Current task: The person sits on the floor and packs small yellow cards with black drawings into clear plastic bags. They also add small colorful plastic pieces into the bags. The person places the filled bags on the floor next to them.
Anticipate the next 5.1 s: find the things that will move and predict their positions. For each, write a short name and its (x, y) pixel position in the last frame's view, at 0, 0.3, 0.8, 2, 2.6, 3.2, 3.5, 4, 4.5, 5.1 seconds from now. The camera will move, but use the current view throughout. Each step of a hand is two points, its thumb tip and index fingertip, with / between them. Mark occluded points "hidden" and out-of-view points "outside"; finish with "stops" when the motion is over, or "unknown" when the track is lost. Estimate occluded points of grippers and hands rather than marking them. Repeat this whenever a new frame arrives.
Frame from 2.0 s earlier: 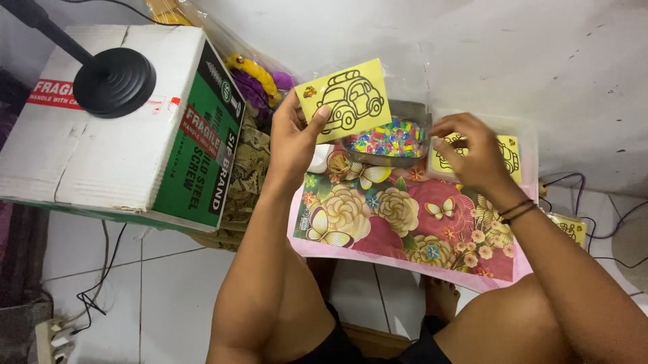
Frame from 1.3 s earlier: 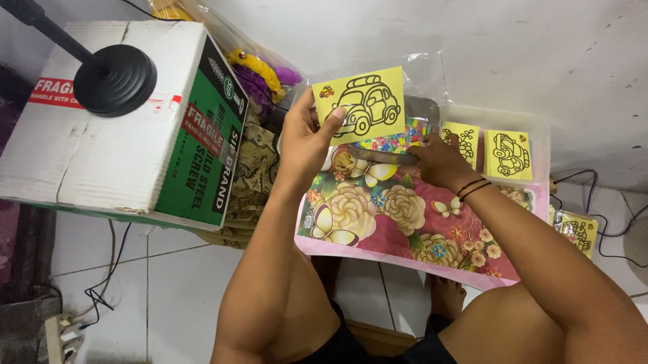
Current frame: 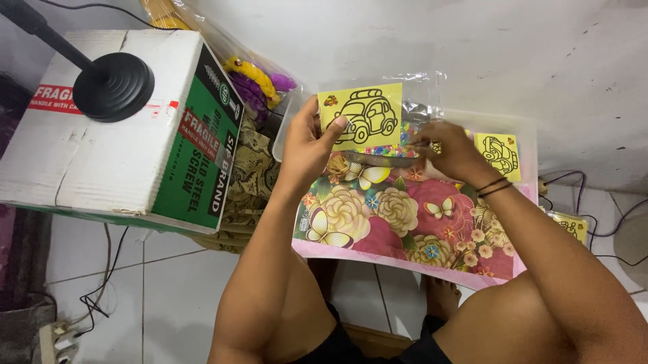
yellow car card in a clear plastic bag: (360, 116) (364, 119) (393, 137) (422, 165) (411, 164) (419, 165) (405, 152) (357, 102) (361, 109) (362, 113)
strip of small colorful plastic pieces: (417, 145) (453, 123) (451, 133) (427, 153) (410, 150) (407, 147) (390, 130) (336, 87) (339, 94) (342, 96)
left hand: (343, 120)/(341, 97) (347, 122)/(346, 100) (373, 140)/(372, 108) (399, 172)/(408, 148) (397, 153)/(399, 152) (398, 157)/(402, 156) (381, 141)/(385, 140) (327, 100)/(335, 100) (329, 105)/(339, 105) (331, 107)/(340, 108)
right hand: (419, 151)/(413, 144) (456, 124)/(457, 111) (466, 127)/(471, 116) (430, 156)/(433, 146) (431, 156)/(434, 146) (429, 149)/(437, 143) (441, 128)/(442, 141) (393, 168)/(380, 148) (357, 176)/(348, 164) (349, 159)/(341, 155)

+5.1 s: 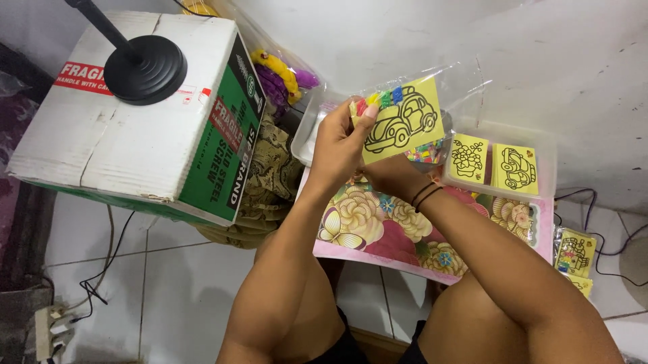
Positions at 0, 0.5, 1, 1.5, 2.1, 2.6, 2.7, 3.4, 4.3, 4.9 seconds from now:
yellow car card in a clear plastic bag: (398, 119) (402, 120) (400, 115) (413, 125) (448, 161) (448, 162) (449, 162) (447, 157) (441, 150) (439, 127)
strip of small colorful plastic pieces: (380, 100) (384, 102) (379, 97) (391, 104) (432, 138) (435, 148) (435, 147) (435, 143) (426, 132) (423, 136)
left hand: (367, 111)/(375, 112) (376, 111)/(382, 115) (370, 107)/(378, 105) (380, 112)/(385, 121) (414, 142)/(422, 145) (430, 160)/(428, 150) (432, 161)/(429, 149) (436, 173)/(433, 145) (425, 163)/(418, 139) (434, 151)/(420, 135)
right hand: (369, 163)/(360, 158) (365, 166)/(371, 166) (467, 107)/(469, 106) (527, 128)/(530, 120) (480, 163)/(486, 152) (477, 172)/(476, 161) (476, 176)/(476, 166) (469, 178)/(465, 168) (505, 137)/(478, 127) (494, 144)/(566, 79)

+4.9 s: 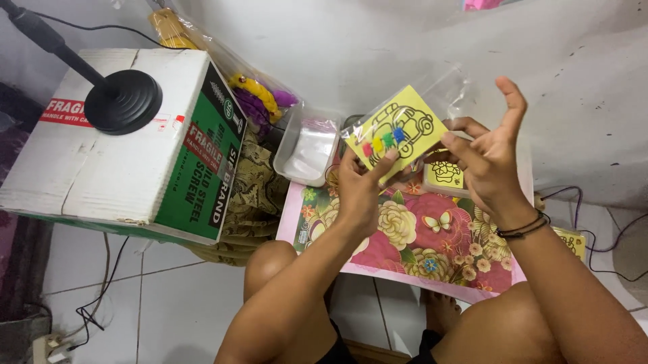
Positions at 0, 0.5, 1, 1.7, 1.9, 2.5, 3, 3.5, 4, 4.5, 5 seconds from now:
yellow car card in a clear plastic bag: (397, 132) (417, 169) (404, 167) (394, 169) (402, 172) (405, 176) (474, 150) outside outside (559, 322) (526, 291)
strip of small colorful plastic pieces: (384, 143) (413, 182) (399, 178) (389, 176) (399, 180) (400, 189) (454, 165) (625, 253) outside (533, 320) (519, 292)
left hand: (393, 156)/(381, 141) (368, 146)/(343, 109) (373, 141)/(364, 121) (380, 147)/(376, 147) (379, 151)/(377, 152) (378, 164)/(377, 135) (381, 167)/(382, 145) (394, 198)/(392, 183) (385, 207)/(383, 192) (370, 209)/(365, 195) (372, 212)/(367, 198)
right hand: (448, 145)/(504, 80) (452, 148)/(478, 104) (441, 146)/(433, 135) (426, 157)/(430, 149) (430, 151)/(431, 147) (428, 164)/(428, 122) (494, 140)/(484, 132) outside outside (553, 333)/(560, 320) (527, 303)/(522, 290)

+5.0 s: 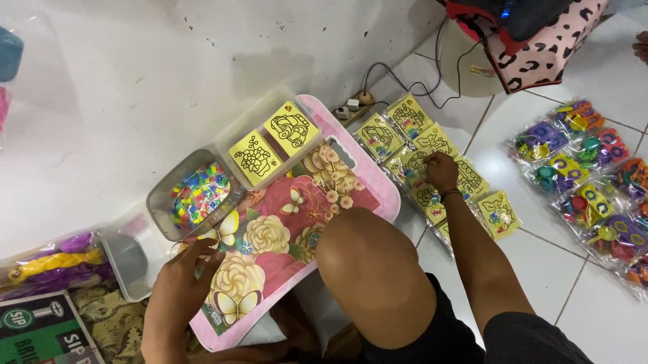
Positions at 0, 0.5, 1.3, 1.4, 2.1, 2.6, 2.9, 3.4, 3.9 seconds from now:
yellow car card in a clear plastic bag: (415, 168) (394, 145) (393, 165) (399, 169) (405, 171) (405, 171) (405, 171) hidden hidden
strip of small colorful plastic pieces: (419, 168) (394, 158) hidden hidden (401, 180) (401, 180) hidden hidden hidden
clear plastic bag: hidden hidden hidden hidden hidden hidden hidden (91, 257) (149, 244)
left hand: (220, 258)/(212, 248) (225, 261)/(218, 247) (224, 261)/(219, 248) (223, 259)/(219, 248) (224, 260)/(220, 244) (223, 255)/(219, 239) (207, 253)/(207, 235) (124, 273)/(133, 259) (154, 301)/(166, 294)
right hand: (433, 168)/(423, 162) (410, 144)/(401, 139) (401, 155)/(392, 138) (413, 150)/(408, 136) (443, 173)/(446, 153) (427, 172)/(435, 148) (419, 124)/(424, 102) (179, 165)/(148, 166) (175, 256)/(170, 248)

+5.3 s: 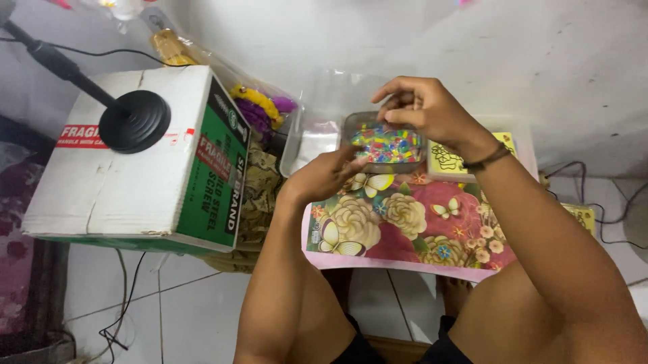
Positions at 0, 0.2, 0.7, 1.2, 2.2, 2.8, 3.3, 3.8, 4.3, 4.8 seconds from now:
clear plastic bag: (349, 103) (371, 102) (420, 139) (431, 134) (429, 143) (436, 149) (423, 150) (416, 167) (422, 183) (428, 181)
left hand: (368, 162)/(365, 152) (373, 122)/(380, 111) (405, 152)/(401, 156) (415, 150)/(409, 143) (410, 149)/(404, 144) (420, 166)/(419, 153) (399, 158)/(399, 157) (407, 173)/(412, 159) (420, 198)/(429, 172) (416, 208)/(438, 165)
right hand: (389, 116)/(375, 98) (413, 143)/(405, 117) (443, 141)/(432, 141) (447, 140)/(446, 138) (464, 128)/(457, 110) (444, 147)/(438, 127) (440, 157)/(434, 138) (430, 180)/(417, 165) (419, 209)/(422, 193) (416, 212)/(419, 197)

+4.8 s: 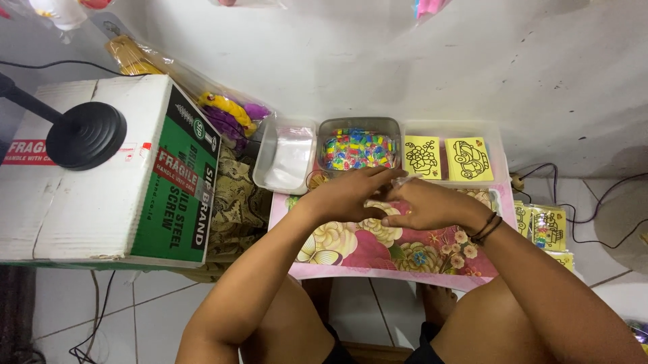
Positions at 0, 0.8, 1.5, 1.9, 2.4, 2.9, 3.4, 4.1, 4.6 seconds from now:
clear plastic bag: (390, 192) (385, 196) (378, 176) stops
yellow card with a black car drawing: (469, 159) (469, 159) (469, 159) (465, 157) (463, 157) (457, 124) (433, 157) (407, 171) (396, 179)
left hand: (381, 218)/(402, 175) (383, 224)/(405, 176) (375, 205)/(384, 153) (374, 205)/(383, 153) (370, 205)/(379, 153) (377, 204)/(383, 154) (380, 202)/(384, 155) (381, 203)/(387, 158) (383, 204)/(387, 160)
right hand: (381, 223)/(386, 207) (387, 226)/(373, 214) (449, 140)/(442, 132) (453, 176)/(464, 157) (464, 166)/(465, 154) (479, 123)/(469, 109) (452, 147)/(443, 147) (433, 159)/(424, 163) (421, 168)/(416, 175)

